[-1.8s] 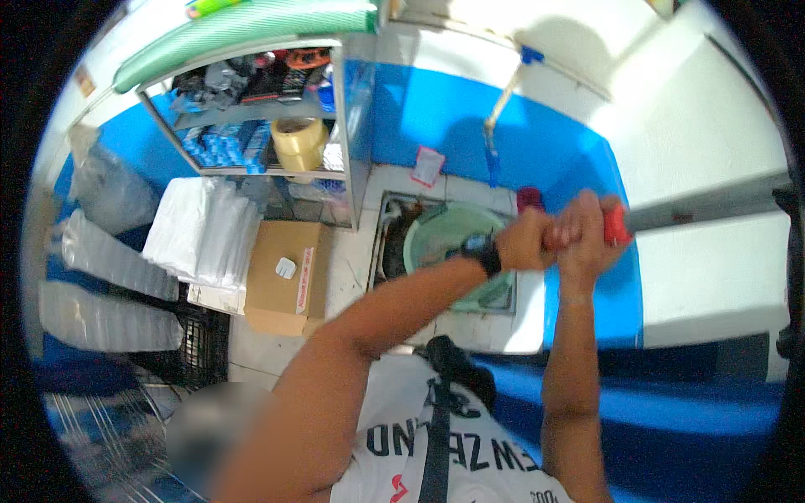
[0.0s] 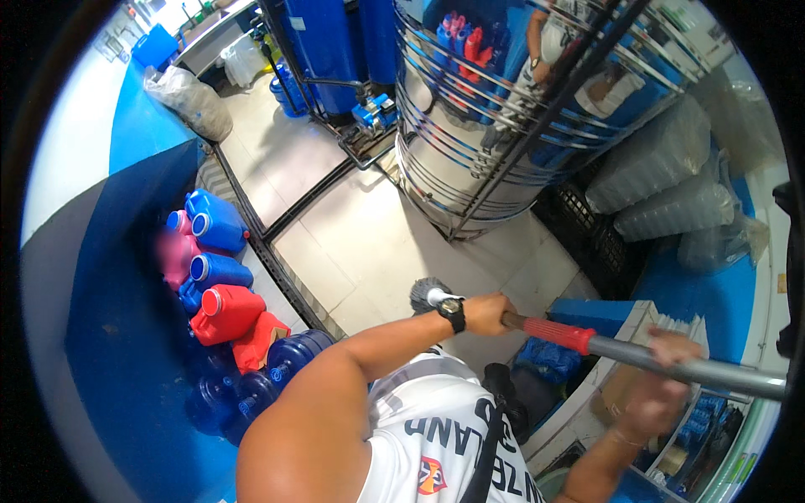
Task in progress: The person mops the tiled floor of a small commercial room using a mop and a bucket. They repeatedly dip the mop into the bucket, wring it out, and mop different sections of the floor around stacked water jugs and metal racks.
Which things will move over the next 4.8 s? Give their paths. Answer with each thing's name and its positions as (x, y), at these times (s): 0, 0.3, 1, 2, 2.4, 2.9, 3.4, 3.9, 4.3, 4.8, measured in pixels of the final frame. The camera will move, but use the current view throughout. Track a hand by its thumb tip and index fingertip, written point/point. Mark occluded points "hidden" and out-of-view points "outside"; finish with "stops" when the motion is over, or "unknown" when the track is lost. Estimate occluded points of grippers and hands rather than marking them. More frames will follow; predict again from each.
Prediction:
mop with grey and red handle: (566, 336) (526, 307) (420, 244) (495, 306) (464, 294) (329, 263) (421, 320) (528, 369) (538, 311) (547, 260)
left hand: (511, 329)/(504, 325) (491, 292)/(486, 276) (484, 306)/(473, 302) (539, 362)/(543, 353) (515, 360)/(525, 349) (385, 283)/(375, 284) (485, 340)/(478, 335) (529, 421)/(535, 419) (529, 365)/(534, 363) (531, 328)/(533, 309)

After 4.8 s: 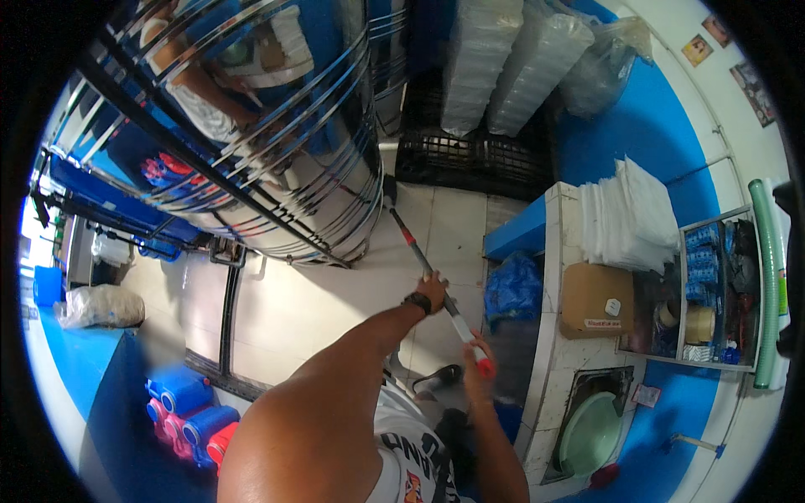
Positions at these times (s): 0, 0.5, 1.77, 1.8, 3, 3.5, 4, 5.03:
mop with grey and red handle: (410, 239) (462, 341) (470, 316) (469, 316) (453, 278) (457, 229) (451, 378) (488, 192)
left hand: (453, 302)/(444, 283) (488, 423)/(492, 419) (465, 390)/(471, 385) (464, 390)/(468, 387) (464, 365)/(472, 357) (477, 292)/(467, 283) (459, 443)/(465, 434) (477, 287)/(481, 278)
right hand: (467, 346)/(468, 345) (537, 487)/(527, 489) (478, 459)/(480, 458) (476, 460)/(479, 458) (481, 416)/(477, 423) (489, 325)/(485, 322) outside (496, 273)/(495, 292)

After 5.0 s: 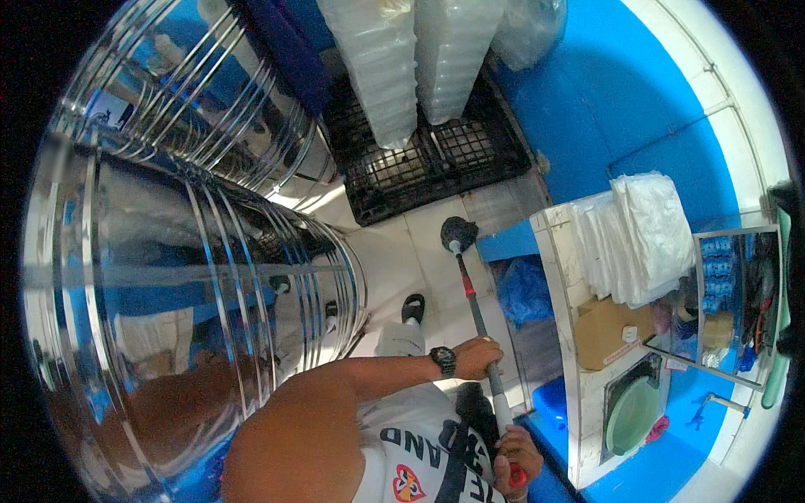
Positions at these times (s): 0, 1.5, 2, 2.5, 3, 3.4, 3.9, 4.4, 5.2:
mop with grey and red handle: (469, 288) (459, 428) (385, 419) (405, 472) (396, 500) (325, 487) (283, 472) outside outside
left hand: (491, 373)/(492, 363) (476, 488)/(475, 483) (422, 457)/(415, 452) (425, 502)/(426, 497) outside outside/(362, 502) (315, 489)/(312, 484) outside outside
right hand: (501, 454)/(504, 460) outside outside outside outside outside outside outside outside

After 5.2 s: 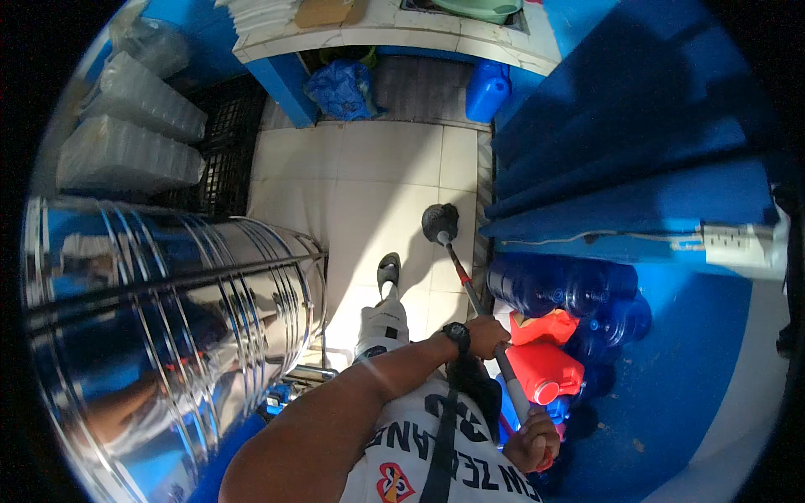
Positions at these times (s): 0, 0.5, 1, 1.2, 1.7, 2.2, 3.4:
mop with grey and red handle: (463, 275) (461, 201) (447, 164) (427, 177) (365, 306) (317, 324) (395, 253)
left hand: (498, 352)/(496, 346) (498, 289)/(505, 275) (480, 227)/(484, 223) (478, 236)/(474, 230) (459, 303)/(443, 307) (390, 274)/(389, 287) (387, 216)/(408, 222)
right hand: (538, 443)/(530, 442) (556, 338)/(549, 348) (506, 267)/(504, 276) (500, 292)/(496, 299) (495, 399)/(509, 400) (358, 296)/(384, 293) (370, 160)/(376, 147)

